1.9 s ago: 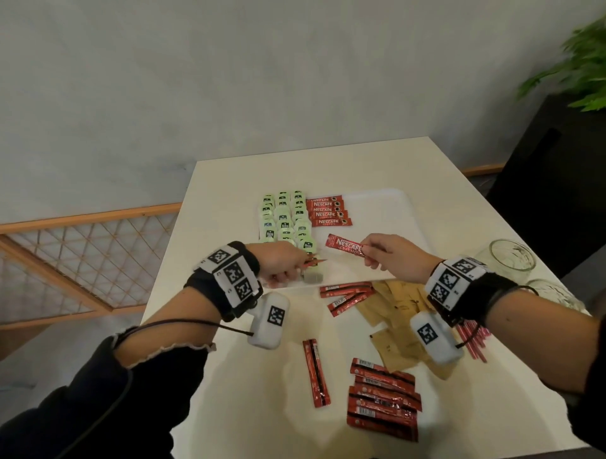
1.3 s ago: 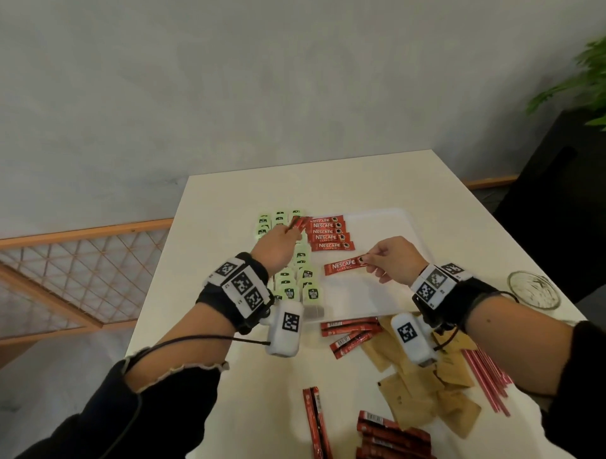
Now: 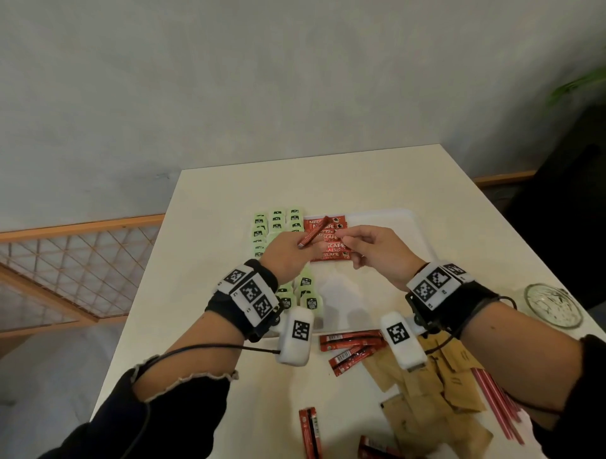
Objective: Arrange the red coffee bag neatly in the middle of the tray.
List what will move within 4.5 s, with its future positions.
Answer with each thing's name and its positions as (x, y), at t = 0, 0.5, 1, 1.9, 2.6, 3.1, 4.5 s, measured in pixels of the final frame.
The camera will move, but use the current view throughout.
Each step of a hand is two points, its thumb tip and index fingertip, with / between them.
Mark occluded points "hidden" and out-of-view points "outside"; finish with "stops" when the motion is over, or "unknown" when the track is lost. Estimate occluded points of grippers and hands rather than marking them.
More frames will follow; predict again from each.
red Nescafe coffee sachet: (333, 241) (339, 275) (335, 262) (339, 274) stops
red Nescafe coffee sachet: (314, 232) (306, 220) (328, 247) (335, 263) stops
red Nescafe coffee sachet: (311, 436) (311, 436) (311, 436) (311, 436) (311, 436) (324, 434) hidden
bunch of red coffee sachets: (379, 450) (379, 450) (379, 450) (379, 450) (379, 450) (384, 440) (353, 366)
left hand: (327, 242)/(322, 251) (297, 216)/(304, 237) (306, 234)/(302, 231) (306, 243)/(304, 241) (315, 425)/(319, 404) outside/(317, 446) (371, 444)/(358, 413)
right hand: (345, 239)/(337, 236) (360, 270)/(360, 273) (352, 242)/(364, 251) (355, 268)/(358, 266) (370, 380)/(373, 364) outside/(388, 446) (363, 445)/(373, 425)

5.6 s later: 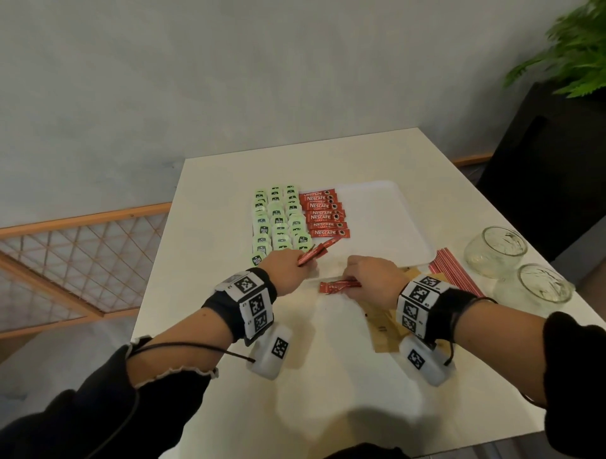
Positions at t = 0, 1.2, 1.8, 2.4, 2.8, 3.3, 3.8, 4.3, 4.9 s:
bunch of red coffee sachets: (315, 252) (308, 224) (298, 217) (297, 216) (296, 219) (297, 217) (308, 208) (300, 211) (296, 214)
red Nescafe coffee sachet: hidden (342, 213) (347, 237) (334, 228) stops
red Nescafe coffee sachet: hidden hidden hidden hidden hidden (316, 237) (328, 214) (345, 255) (335, 250)
left hand: (317, 261)/(302, 276) (323, 216)/(321, 217) (310, 207)/(306, 212) (309, 208)/(306, 209) (307, 212)/(304, 215) (306, 212)/(303, 215) (321, 199)/(319, 208) (313, 204)/(310, 208) (310, 210)/(304, 209)
right hand: (341, 288)/(344, 281) (344, 226)/(341, 239) (363, 244)/(363, 247) (342, 230)/(357, 232) (313, 232)/(330, 241) (311, 228)/(323, 235) (333, 219)/(335, 223) (358, 251)/(364, 256) (348, 242)/(357, 247)

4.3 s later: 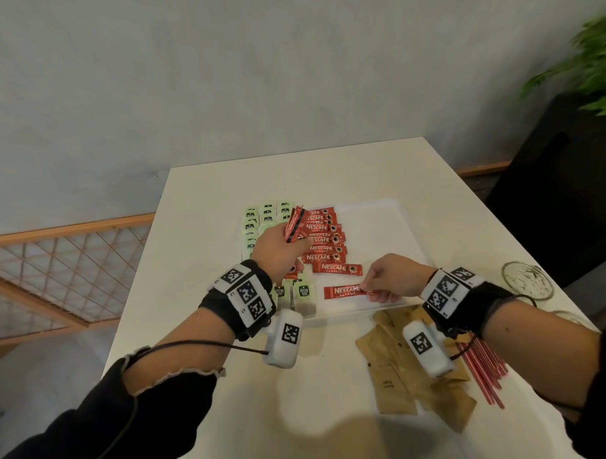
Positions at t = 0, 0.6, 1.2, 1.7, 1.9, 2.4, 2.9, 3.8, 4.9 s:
bunch of red coffee sachets: (295, 232) (290, 233) (288, 234) (311, 247) (321, 256) (320, 250) (302, 232) (291, 252) (280, 244)
red Nescafe coffee sachet: (346, 292) (334, 283) (328, 273) hidden hidden hidden (330, 271) (330, 271) hidden
red Nescafe coffee sachet: hidden hidden hidden hidden hidden (340, 248) (332, 248) (333, 278) (337, 281)
left hand: (311, 235)/(307, 239) (306, 240)/(300, 239) (303, 240)/(301, 239) (331, 257)/(334, 255) (343, 271)/(341, 272) (342, 260)/(336, 266) (322, 235)/(314, 247) (311, 248)/(305, 256) (290, 243)/(288, 262)
right hand: (360, 285)/(367, 291) (349, 274)/(359, 278) (336, 284)/(339, 266) (329, 239)/(329, 250) (340, 247)/(344, 255) (342, 252)/(343, 258) (345, 249)/(344, 251) (348, 275)/(363, 266) (371, 253)/(366, 261)

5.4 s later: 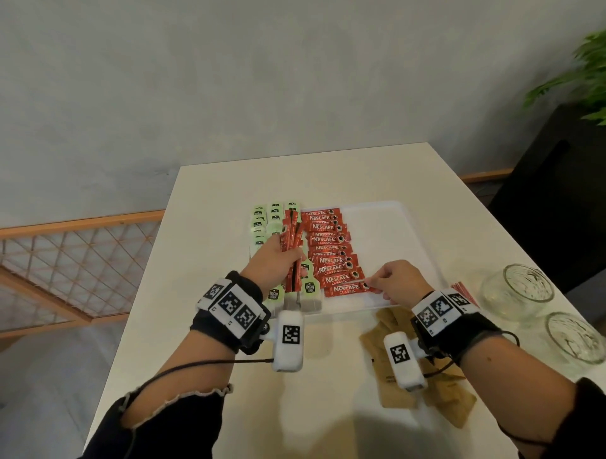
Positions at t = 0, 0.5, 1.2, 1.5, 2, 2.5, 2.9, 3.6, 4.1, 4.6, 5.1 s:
bunch of red coffee sachets: (292, 246) (320, 252) (293, 243) (296, 230) (298, 237) (318, 229) (309, 230) (306, 238) (328, 249) (315, 236) (304, 227)
red Nescafe coffee sachet: hidden hidden (338, 250) (336, 256) (346, 250) (338, 242) (355, 274) (347, 288) (346, 291) (346, 291) hidden
red Nescafe coffee sachet: hidden hidden hidden hidden hidden hidden hidden hidden hidden (349, 247) (350, 281)
left hand: (302, 247)/(300, 245) (328, 257)/(331, 259) (310, 252)/(311, 264) (321, 242)/(318, 239) (323, 245)/(321, 250) (333, 239)/(329, 250) (322, 244)/(319, 248) (311, 244)/(311, 252) (338, 255)/(334, 266) (329, 233)/(324, 254) (307, 228)/(316, 242)
right hand: (367, 277)/(373, 283) (351, 240)/(346, 248) (366, 244)/(361, 242) (360, 261)/(356, 258) (367, 257)/(364, 253) (347, 243)/(347, 238) (365, 255)/(375, 265) (364, 283)/(378, 294) (357, 243)/(349, 255) (367, 250)/(363, 242) (377, 273)/(374, 275)

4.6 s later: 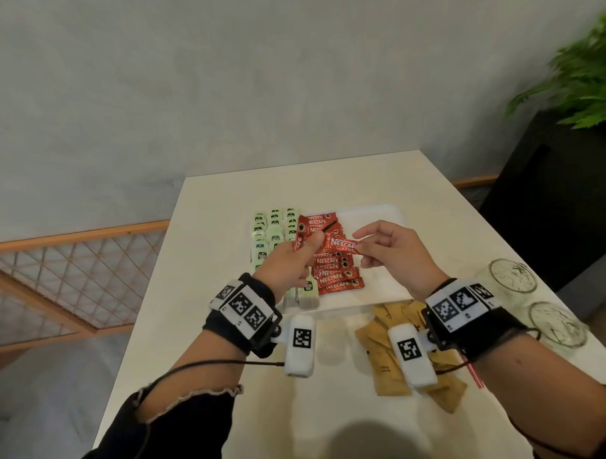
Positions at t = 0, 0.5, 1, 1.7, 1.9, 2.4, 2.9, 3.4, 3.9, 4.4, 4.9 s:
bunch of red coffee sachets: (311, 235) (301, 227) (299, 239) (305, 249) (307, 245) hidden hidden hidden hidden hidden hidden
red Nescafe coffee sachet: (342, 244) (345, 278) (346, 294) (344, 288) (344, 288) (344, 288) hidden hidden hidden hidden hidden
red Nescafe coffee sachet: hidden hidden hidden (328, 254) (334, 252) (365, 295) (346, 298) (346, 297) (346, 297) hidden hidden
red Nescafe coffee sachet: hidden hidden hidden hidden hidden (298, 232) (317, 252) (333, 262) (344, 271) (378, 282) (351, 294)
left hand: (322, 231)/(319, 252) (303, 228)/(312, 242) (304, 247)/(301, 258) (327, 258)/(326, 253) (323, 252)/(324, 251) (287, 234)/(303, 243) (312, 262)/(301, 248) (338, 267)/(330, 248) (332, 271)/(332, 269) (343, 294)/(338, 293) (344, 281)/(341, 288)
right hand: (358, 247)/(355, 239) (369, 269)/(367, 272) (365, 285)/(373, 281) (344, 252)/(339, 249) (352, 244)/(347, 241) (383, 289)/(386, 289) (358, 286)/(374, 288) (345, 256)/(341, 261) (364, 264)/(363, 268) (397, 271)/(395, 277) (366, 291)/(375, 284)

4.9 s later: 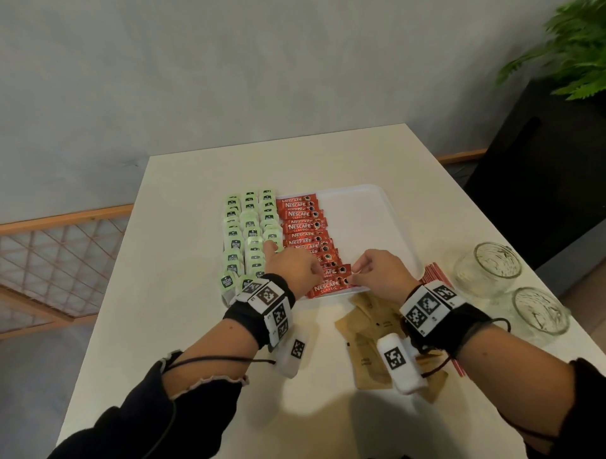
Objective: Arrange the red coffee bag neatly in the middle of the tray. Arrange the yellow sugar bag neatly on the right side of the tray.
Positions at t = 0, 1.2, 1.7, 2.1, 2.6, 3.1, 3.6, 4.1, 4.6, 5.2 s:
bunch of yellow-brown sugar packets: hidden (386, 307) (385, 307) (379, 307) (336, 280) (323, 248) (298, 206) (290, 209) (285, 192) (300, 200)
yellow-brown sugar packet: hidden hidden (403, 333) (404, 325) (378, 290) (345, 254) (326, 209) (329, 201) hidden hidden
yellow-brown sugar packet: hidden hidden hidden hidden hidden hidden hidden hidden (305, 199) (325, 202)
left hand: (324, 269)/(320, 276) (405, 337)/(357, 311) (394, 345)/(376, 330) (388, 332)/(375, 313) (348, 276)/(335, 259) (333, 244)/(331, 237) (309, 203)/(304, 196) (292, 203)/(289, 202) (292, 191)/(290, 192) (301, 194)/(305, 195)
right hand: (347, 279)/(356, 271) (423, 343)/(412, 318) (400, 356)/(396, 312) (403, 345)/(403, 330) (380, 299)/(379, 297) (348, 258)/(350, 250) (330, 204)/(333, 210) (331, 198)/(338, 202) (312, 202)/(312, 199) (325, 199)/(322, 198)

